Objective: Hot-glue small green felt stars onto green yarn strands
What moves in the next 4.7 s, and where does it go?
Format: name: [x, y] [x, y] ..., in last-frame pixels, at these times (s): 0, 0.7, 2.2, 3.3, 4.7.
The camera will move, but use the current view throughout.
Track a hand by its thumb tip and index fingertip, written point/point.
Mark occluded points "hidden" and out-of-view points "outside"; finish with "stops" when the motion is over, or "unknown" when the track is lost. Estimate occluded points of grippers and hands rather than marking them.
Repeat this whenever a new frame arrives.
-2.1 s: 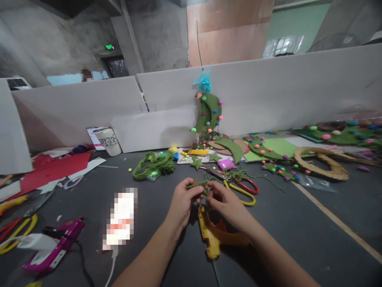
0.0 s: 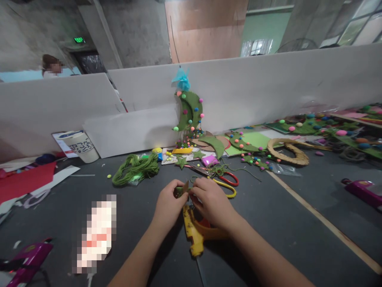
small green yarn-wrapped star: [183, 191] [190, 198] [188, 195] [192, 198] [183, 186]
left hand: [188, 194]/[187, 192] [193, 206]/[191, 201] [192, 202]/[191, 197] [198, 205]/[194, 200] [186, 190]/[183, 187]
right hand: [192, 194]/[193, 199] [194, 196]/[196, 198] [194, 196]/[194, 198] [197, 198]/[201, 199] [193, 192]/[189, 192]

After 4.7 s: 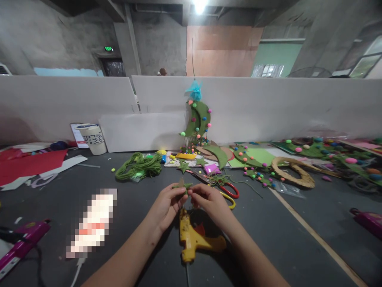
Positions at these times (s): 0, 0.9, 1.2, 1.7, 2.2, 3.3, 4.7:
small green yarn-wrapped star: [184, 187] [183, 189] [185, 188] [185, 194] [192, 196] [182, 185] [187, 189]
left hand: [186, 191]/[183, 188] [189, 189]/[185, 189] [190, 191]/[185, 187] [189, 201]/[192, 194] [195, 203]/[195, 193] [187, 187]/[177, 183] [186, 192]/[185, 184]
right hand: [192, 194]/[189, 194] [193, 198]/[191, 202] [194, 197]/[194, 203] [194, 197]/[192, 199] [198, 193]/[201, 194] [192, 193]/[186, 198] [193, 193]/[189, 194]

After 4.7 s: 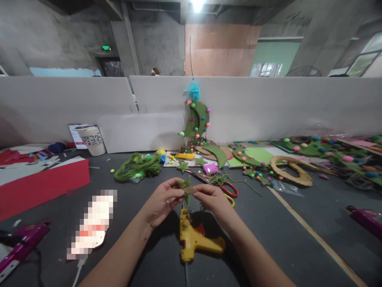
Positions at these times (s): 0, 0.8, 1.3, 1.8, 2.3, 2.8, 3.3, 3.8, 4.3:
small green yarn-wrapped star: [187, 190] [187, 194] [183, 187] [180, 185] [179, 185] [179, 184] [173, 181] [168, 177] [170, 176]
left hand: [186, 193]/[185, 184] [187, 199]/[186, 199] [188, 190]/[187, 190] [185, 185]/[183, 186] [183, 184]/[182, 185] [184, 184]/[182, 184] [177, 180]/[176, 179] [172, 176]/[171, 174] [174, 177]/[172, 175]
right hand: [192, 193]/[189, 194] [196, 195]/[194, 199] [192, 197]/[185, 194] [189, 201]/[183, 191] [186, 203]/[179, 193] [183, 209]/[176, 193] [188, 208]/[183, 204] [204, 195]/[198, 185] [201, 238]/[196, 233]

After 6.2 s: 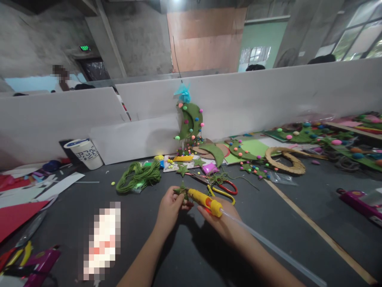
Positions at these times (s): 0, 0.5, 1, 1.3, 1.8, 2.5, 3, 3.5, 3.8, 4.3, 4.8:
small green yarn-wrapped star: [183, 191] [183, 192] [182, 192] [182, 191] [176, 188] [180, 189] [182, 191] [182, 192] [183, 194] [189, 203] [191, 205]
yellow hot glue gun: [208, 202] [207, 203] [207, 203] [208, 202] [210, 196] [191, 234] stops
left hand: [187, 193]/[184, 192] [186, 193]/[183, 192] [185, 192]/[182, 191] [185, 192]/[182, 191] [180, 189]/[176, 188] [183, 191]/[181, 187] [185, 193]/[184, 190] [184, 194]/[183, 194] [185, 196]/[184, 195] [188, 202]/[186, 195] [190, 203]/[191, 195]
right hand: [201, 206]/[203, 211] [201, 208]/[203, 213] [201, 207]/[202, 211] [202, 205]/[204, 211] [207, 202]/[209, 206] [195, 199]/[192, 193] [186, 201]/[186, 201] [189, 201]/[187, 204] [191, 203]/[188, 205] [191, 207]/[191, 211] [197, 204]/[195, 210]

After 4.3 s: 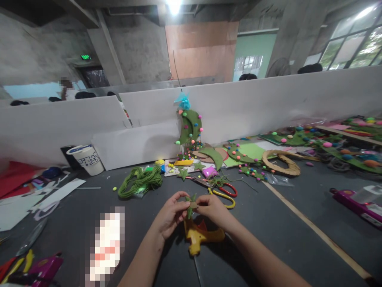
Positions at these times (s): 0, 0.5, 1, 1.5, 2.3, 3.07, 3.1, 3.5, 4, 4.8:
small green yarn-wrapped star: [192, 205] [194, 207] [194, 209] [193, 210] [184, 199] [189, 202] [190, 202] [191, 206] [186, 199] [191, 203]
left hand: [191, 203]/[189, 197] [193, 204]/[193, 198] [195, 213]/[193, 202] [195, 214]/[190, 203] [188, 200]/[180, 197] [189, 202]/[186, 196] [189, 203]/[187, 196] [193, 209]/[189, 201] [189, 202]/[185, 197] [192, 204]/[187, 198]
right hand: [194, 209]/[194, 213] [199, 206]/[197, 212] [200, 206]/[195, 210] [201, 207]/[202, 211] [195, 210]/[188, 204] [195, 205]/[195, 212] [195, 204]/[195, 212] [198, 204]/[197, 209] [197, 205]/[195, 210] [196, 207]/[198, 215]

